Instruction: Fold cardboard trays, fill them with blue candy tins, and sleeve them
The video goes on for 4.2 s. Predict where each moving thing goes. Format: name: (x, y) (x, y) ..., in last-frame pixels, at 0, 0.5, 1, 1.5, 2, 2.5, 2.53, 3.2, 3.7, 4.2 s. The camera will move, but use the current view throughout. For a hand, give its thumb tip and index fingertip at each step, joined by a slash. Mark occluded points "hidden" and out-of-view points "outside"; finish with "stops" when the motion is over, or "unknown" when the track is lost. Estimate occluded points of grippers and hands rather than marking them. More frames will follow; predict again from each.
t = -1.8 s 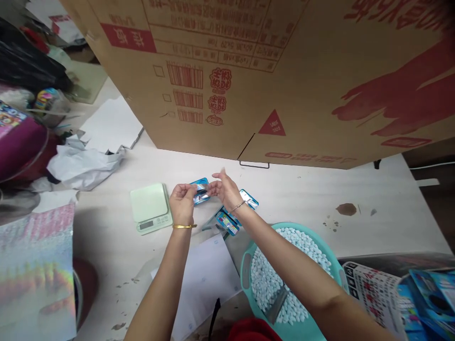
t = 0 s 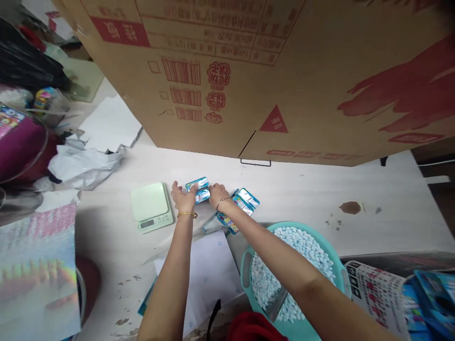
holographic sticker sheet with white backing: (203, 277) (201, 300) (118, 291) (19, 280) (19, 280) (19, 280) (19, 280) (19, 280) (19, 280) hidden
pair of blue candy tins: (199, 190) (199, 190) (199, 190) (200, 190) (197, 231) (218, 239) (217, 240) (219, 235) (219, 231) (230, 234)
cardboard tray of blue candy tins: (237, 209) (237, 209) (237, 209) (237, 209) (227, 209) (220, 211) (220, 212) (221, 213) (228, 210) (228, 210)
teal basin of white candies: (293, 277) (293, 277) (293, 277) (293, 277) (293, 277) (293, 277) (293, 277) (293, 277) (293, 277) (293, 261)
left hand: (196, 183)/(176, 180) (167, 273)/(171, 280) unknown
right hand: (213, 192)/(208, 187) (233, 232)/(228, 221) (244, 245)/(240, 232) (249, 221)/(260, 201) (239, 192)/(238, 184) (227, 188)/(224, 181) (227, 188)/(224, 181) (228, 188)/(225, 181) (237, 196)/(239, 178) outside

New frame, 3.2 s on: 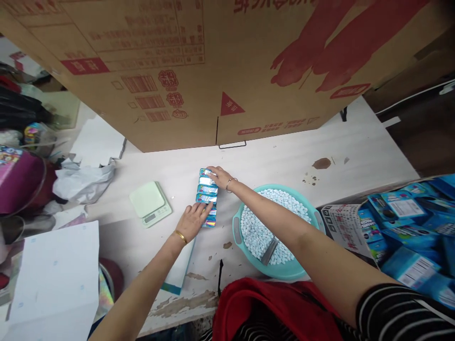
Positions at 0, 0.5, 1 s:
left hand: (199, 219)/(212, 206) (209, 222)/(209, 201) (251, 249)/(250, 240)
right hand: (208, 175)/(206, 170) (213, 177)/(213, 163) (326, 263)/(315, 269)

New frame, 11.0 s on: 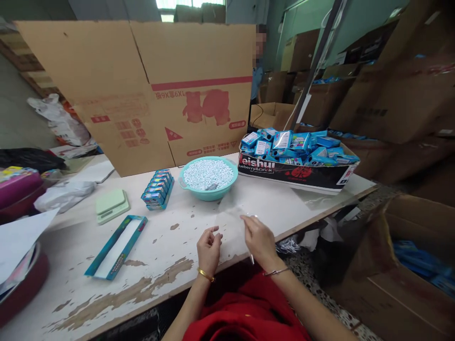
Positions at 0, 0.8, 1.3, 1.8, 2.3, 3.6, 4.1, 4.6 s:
pair of blue candy tins: (153, 197) (153, 197) (157, 222) (172, 251) (194, 297) outside (186, 308) (181, 296)
cardboard tray of blue candy tins: (159, 189) (159, 189) (161, 210) (172, 235) (189, 272) (188, 301) (200, 275) (195, 269)
clear plastic sleeve: (238, 225) (236, 228) (232, 229) (220, 239) (220, 233) (233, 228) (233, 218) (228, 218)
right hand: (247, 226)/(237, 218) (223, 248)/(214, 248) (219, 244)/(214, 246) (209, 259)/(201, 255) (205, 258)/(199, 251) (214, 242)/(212, 247) (224, 236)/(218, 235) (227, 233)/(226, 238)

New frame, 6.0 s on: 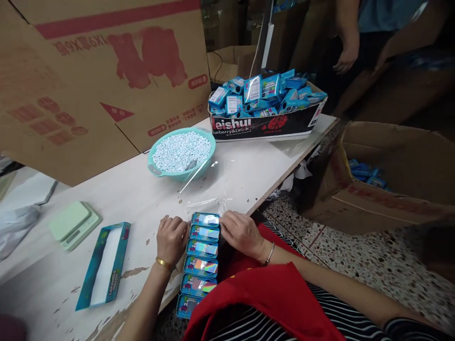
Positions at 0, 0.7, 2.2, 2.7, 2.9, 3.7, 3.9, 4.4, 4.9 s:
clear plastic sleeve: (205, 189) (202, 188) (205, 186) (201, 208) (201, 203) (187, 208) (188, 203) (172, 198) (171, 198)
left hand: (189, 222)/(186, 230) (189, 222)/(188, 227) (191, 225)/(190, 227) (185, 238)/(185, 245) (186, 250)/(185, 251) (176, 232)/(173, 241) (170, 228)/(168, 239) (158, 228)/(157, 237) (154, 224)/(151, 236)
right hand: (223, 224)/(222, 223) (222, 220)/(224, 222) (220, 217)/(222, 218) (217, 229)/(218, 232) (218, 236)/(219, 237) (211, 220)/(209, 223) (206, 218)/(203, 221) (190, 210)/(187, 212) (185, 208)/(184, 213)

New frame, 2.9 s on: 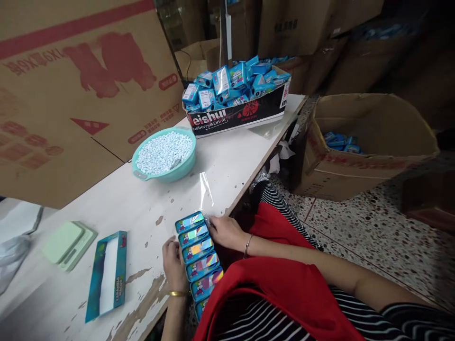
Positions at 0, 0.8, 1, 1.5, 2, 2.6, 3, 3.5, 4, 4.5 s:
clear plastic sleeve: (191, 199) (176, 205) (176, 201) (160, 199) (158, 199) stops
left hand: (182, 245)/(182, 245) (169, 229)/(168, 238) (163, 227)/(163, 238) (151, 229)/(152, 238) (146, 226)/(146, 238) (148, 227)/(149, 239) (148, 228)/(149, 239) (146, 228)/(146, 240) (144, 225)/(147, 232) (142, 223)/(144, 230)
right hand: (210, 225)/(212, 227) (201, 211)/(199, 215) (196, 210)/(194, 214) (180, 207)/(178, 210) (175, 205)/(175, 210) (175, 208)/(175, 212) (176, 209)/(176, 213) (174, 209)/(174, 213) (170, 206)/(172, 211) (169, 206)/(169, 210)

